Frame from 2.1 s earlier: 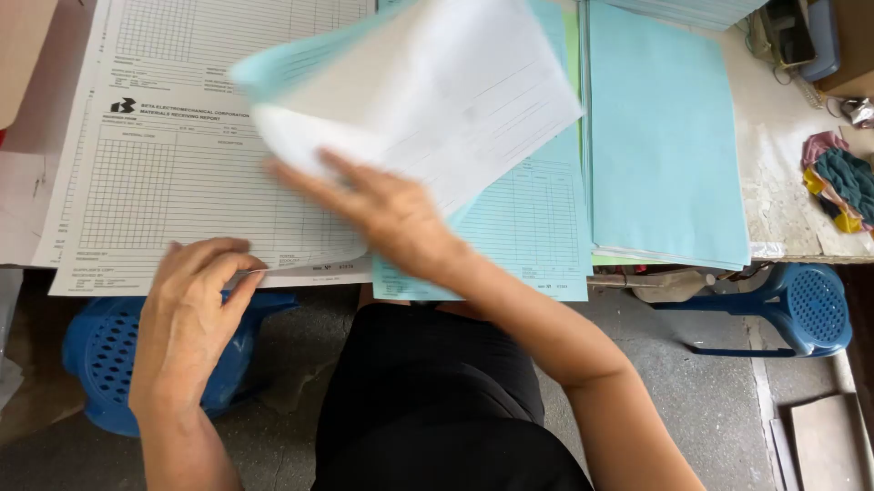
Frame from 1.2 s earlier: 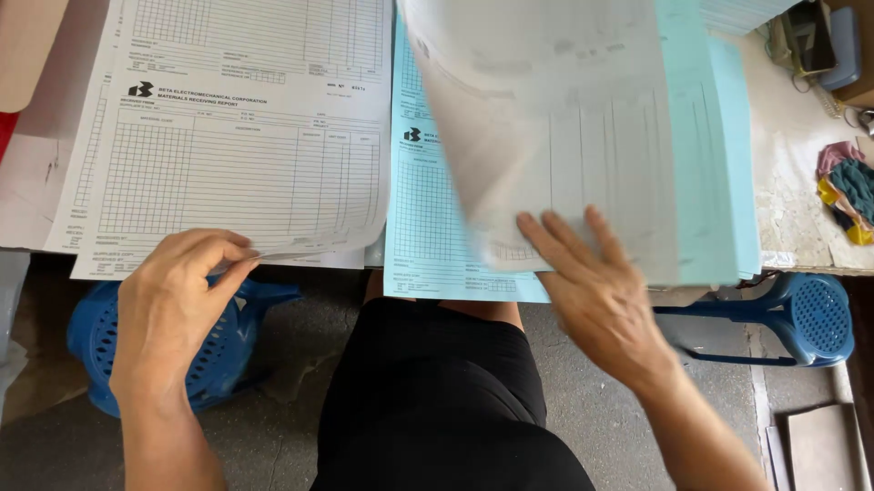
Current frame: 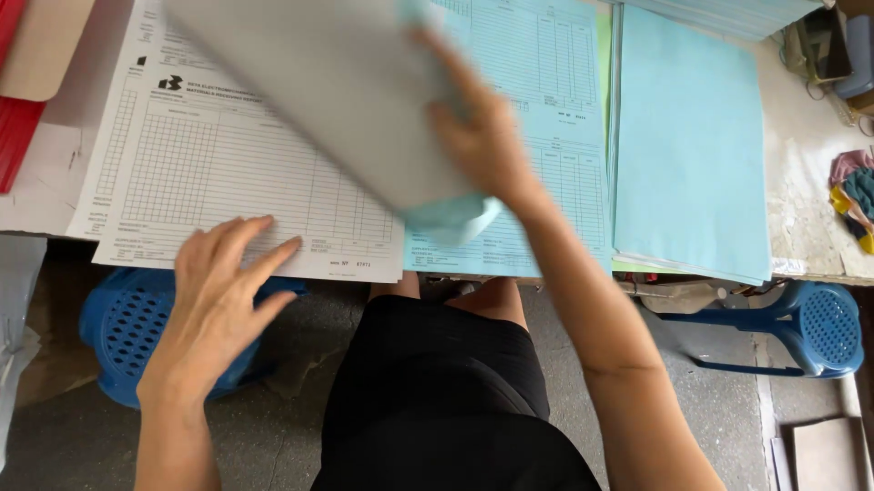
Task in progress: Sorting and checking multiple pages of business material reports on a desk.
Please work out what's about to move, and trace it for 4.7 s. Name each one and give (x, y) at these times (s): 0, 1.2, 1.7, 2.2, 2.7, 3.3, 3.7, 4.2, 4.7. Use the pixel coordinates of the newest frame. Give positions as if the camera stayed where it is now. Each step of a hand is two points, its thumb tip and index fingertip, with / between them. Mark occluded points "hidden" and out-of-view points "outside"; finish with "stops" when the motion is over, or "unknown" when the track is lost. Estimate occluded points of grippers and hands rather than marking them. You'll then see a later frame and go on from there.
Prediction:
bundle of white and blue forms: (348, 95) (567, 117) (366, 108) (616, 103) (534, 150) (530, 114) (388, 91) (635, 128) (528, 141)
white printed form sheet: hidden hidden hidden (254, 115) (283, 108) (291, 122) (222, 94) hidden hidden
left hand: (292, 294)/(285, 238) (275, 266)/(270, 253) (293, 254)/(247, 230) (246, 284)/(234, 238) (201, 219)/(197, 212) (291, 255)/(296, 246) (273, 257)/(258, 243) (246, 253)/(257, 225) (204, 210)/(196, 208)
right hand: (436, 110)/(430, 36) (565, 181)/(568, 127) (354, 223)/(324, 190) (617, 202)/(619, 179) (554, 286)/(555, 276) (444, 137)/(416, 113) (384, 205)/(352, 174) (605, 244)/(603, 243) (547, 279)/(552, 269)

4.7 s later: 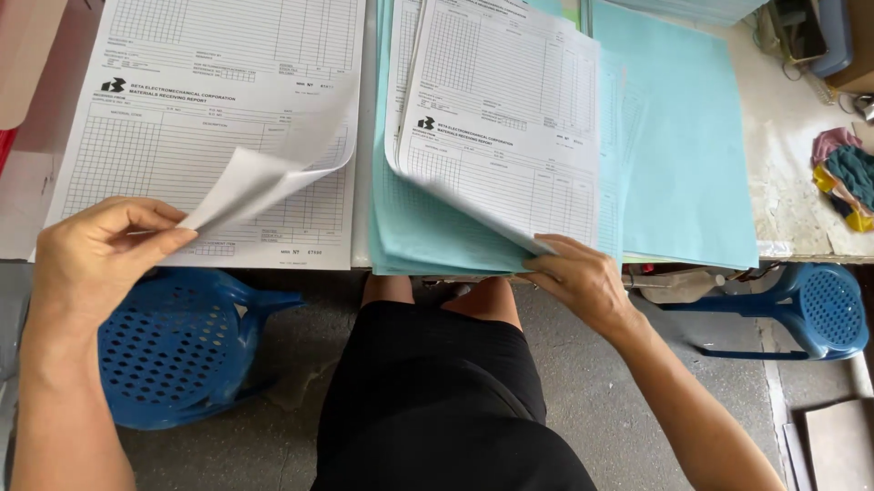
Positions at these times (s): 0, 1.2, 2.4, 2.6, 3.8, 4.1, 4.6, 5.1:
bundle of white and blue forms: (498, 136) (629, 70) (520, 77) (512, 78) (484, 95) (609, 128) (661, 138) (657, 135)
white printed form sheet: (232, 109) (408, 157) hidden hidden hidden hidden hidden hidden
left hand: (176, 228)/(168, 226) (415, 293)/(421, 268) unknown
right hand: (528, 274)/(533, 263) (604, 106)/(596, 66) unknown

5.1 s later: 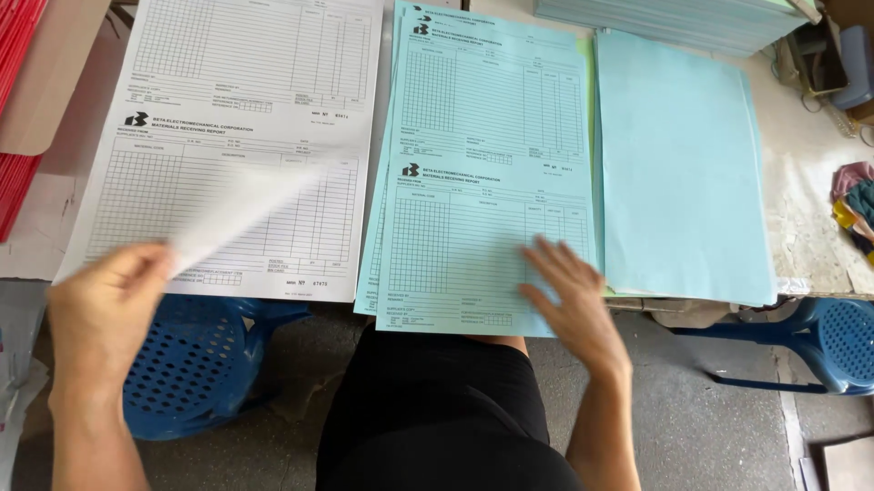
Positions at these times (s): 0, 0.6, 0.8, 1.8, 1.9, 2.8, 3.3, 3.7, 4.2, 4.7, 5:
bundle of white and blue forms: (239, 143) (426, 159) (438, 142) (522, 154) (523, 152) (478, 156) (486, 168) (503, 150) (567, 105) (487, 140) (498, 159)
white printed form sheet: hidden (222, 136) (222, 136) (241, 146) (244, 143) (346, 107) hidden hidden hidden hidden hidden
white printed form sheet: hidden hidden hidden hidden hidden (218, 137) (218, 137) (223, 131) (241, 132) (336, 181) hidden
left hand: (180, 269)/(177, 245) (431, 288)/(437, 266) (429, 294)/(440, 269) (187, 252)/(188, 242) (168, 231)/(163, 216) (434, 264)/(434, 258) (223, 285)/(238, 256) (208, 286)/(205, 278) (232, 232)/(237, 196) (437, 274)/(442, 258) (437, 269)/(453, 223)
right hand: (527, 284)/(530, 248) (478, 289)/(466, 267) (464, 292)/(466, 235) (555, 250)/(553, 230) (563, 249)/(562, 225) (478, 277)/(476, 268) (511, 249)/(511, 232) (531, 245)/(537, 216) (664, 142)/(638, 111) (488, 271)/(482, 249) (502, 254)/(503, 244)

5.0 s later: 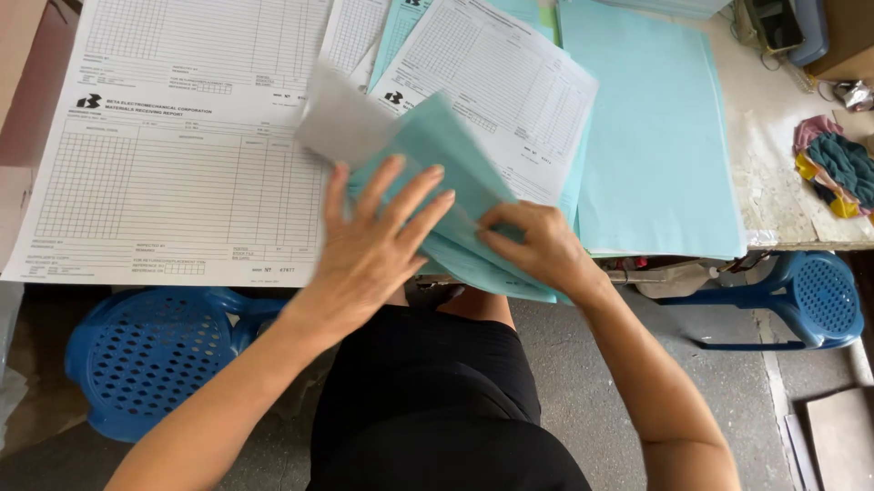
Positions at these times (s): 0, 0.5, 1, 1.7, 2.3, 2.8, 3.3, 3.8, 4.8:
bundle of white and blue forms: (471, 143) (483, 148) (478, 155) (470, 154) (506, 120) (428, 139) (486, 124) (483, 130) (454, 136)
white printed form sheet: (178, 136) (199, 128) (236, 132) (233, 131) (363, 152) hidden hidden hidden hidden
white printed form sheet: hidden hidden hidden hidden (162, 131) (162, 131) (206, 122) (206, 135) (325, 153)
left hand: (418, 257)/(430, 210) (166, 264)/(160, 250) (290, 221)/(303, 187) (269, 212)/(256, 161) (416, 274)/(420, 269) (387, 255)/(384, 190) (187, 268)/(187, 254) (179, 264)/(178, 248) (430, 253)/(426, 253)
right hand: (482, 238)/(483, 229) (509, 231)/(513, 228) (491, 235)/(498, 235) (477, 250)/(483, 230) (482, 197)/(484, 179) (484, 187)/(471, 160) (542, 203)/(548, 181) (541, 208)/(555, 177) (480, 225)/(465, 219)

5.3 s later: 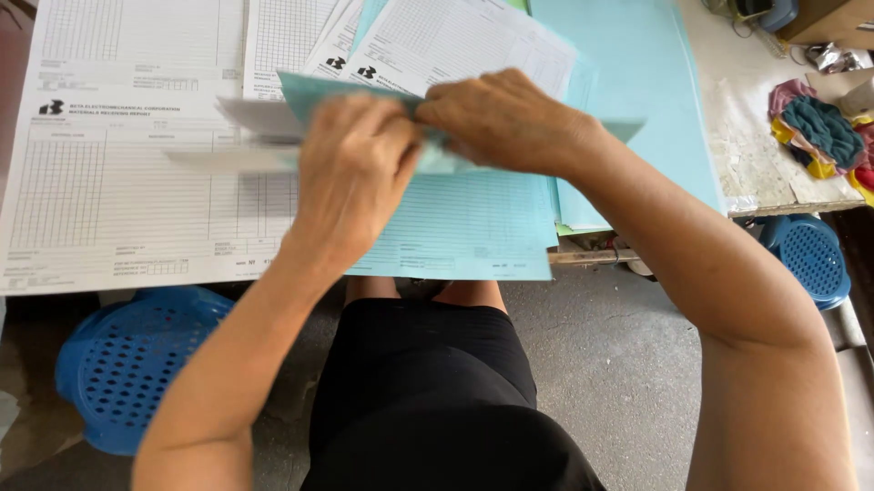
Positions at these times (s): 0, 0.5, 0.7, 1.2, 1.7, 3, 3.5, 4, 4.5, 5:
bundle of white and blue forms: (423, 102) (516, 16) (497, 74) (461, 83) (442, 76) (596, 116) stops
bundle of white and blue forms: hidden hidden hidden hidden hidden (136, 143) (146, 146) (198, 132) (475, 97) (466, 120)
white printed form sheet: hidden hidden hidden hidden hidden hidden hidden (108, 219) (162, 151) (160, 156)
left hand: (418, 169)/(409, 164) (253, 48)/outside (272, 62)/(244, 5) unknown
right hand: (454, 155)/(445, 136) (746, 30)/outside (721, 74)/(798, 22) (674, 94)/(712, 63) (678, 79)/(700, 46) (627, 178)/(704, 165) (200, 302)/(181, 266) (288, 128)/(285, 97) (478, 255)/(487, 234) (519, 218)/(518, 187)

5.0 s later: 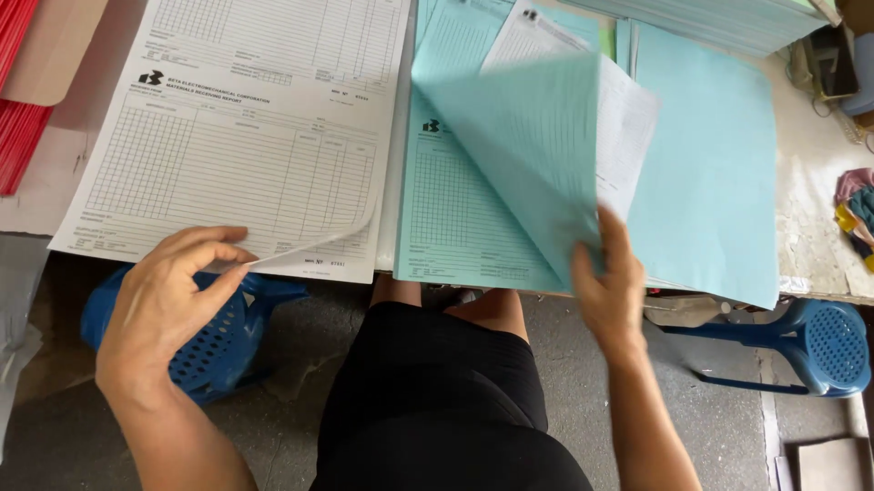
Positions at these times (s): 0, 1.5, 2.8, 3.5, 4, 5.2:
bundle of white and blue forms: (546, 143) (608, 179) (559, 156) (543, 161) (573, 149) (612, 108)
white printed form sheet: (246, 123) (520, 98) hidden hidden hidden hidden
white printed form sheet: hidden (256, 115) (284, 85) (378, 110) hidden hidden
white printed form sheet: hidden hidden hidden (224, 116) (253, 110) (437, 149)
left hand: (246, 271)/(244, 263) (225, 241)/(218, 232) (343, 179)/(360, 135) (457, 268)/(462, 259) (235, 258)/(241, 240) (470, 285)/(464, 259)
right hand: (574, 248)/(579, 218) (546, 299)/(542, 281) (581, 215)/(591, 190) (498, 299)/(500, 261) (585, 242)/(593, 220) (575, 185)/(573, 163)

